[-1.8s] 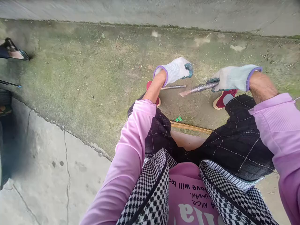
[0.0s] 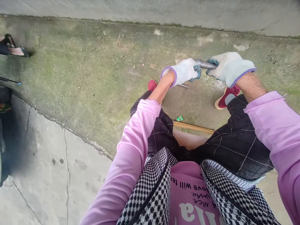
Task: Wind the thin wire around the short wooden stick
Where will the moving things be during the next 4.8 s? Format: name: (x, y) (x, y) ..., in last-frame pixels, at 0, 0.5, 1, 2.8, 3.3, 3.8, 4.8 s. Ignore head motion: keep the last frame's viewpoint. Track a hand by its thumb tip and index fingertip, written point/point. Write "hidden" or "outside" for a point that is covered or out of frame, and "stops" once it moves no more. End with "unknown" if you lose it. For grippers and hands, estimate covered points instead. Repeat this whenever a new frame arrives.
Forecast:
thick wooden stick wound with wire: (205, 65) (202, 88) (207, 49) (205, 76) (204, 75) (203, 73) (203, 79)
right hand: (208, 72)/(208, 72) (212, 91)/(214, 90) (209, 65)/(209, 61) (216, 80)/(217, 81) unknown

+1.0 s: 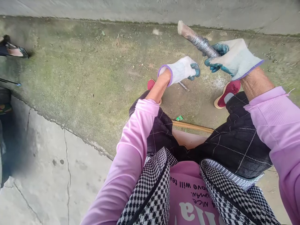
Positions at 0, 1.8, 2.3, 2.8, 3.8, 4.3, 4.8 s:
thick wooden stick wound with wire: (205, 48) (204, 76) (203, 74) (202, 72) (202, 79) (204, 63) (207, 39)
thinner stick wrapped in wire: (183, 86) (183, 86) (183, 86) (183, 86) (183, 86) (183, 86) (199, 90)
right hand: (207, 64)/(208, 60) (215, 80)/(216, 80) unknown

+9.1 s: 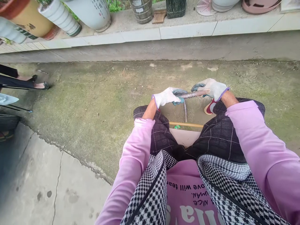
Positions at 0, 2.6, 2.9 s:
thick wooden stick wound with wire: (187, 96) (187, 95) (182, 79)
left hand: (182, 101)/(186, 95) (183, 100)/(186, 93) (181, 88)/(179, 80)
right hand: (195, 91)/(192, 93) (188, 98)/(187, 100) (187, 95)/(186, 97)

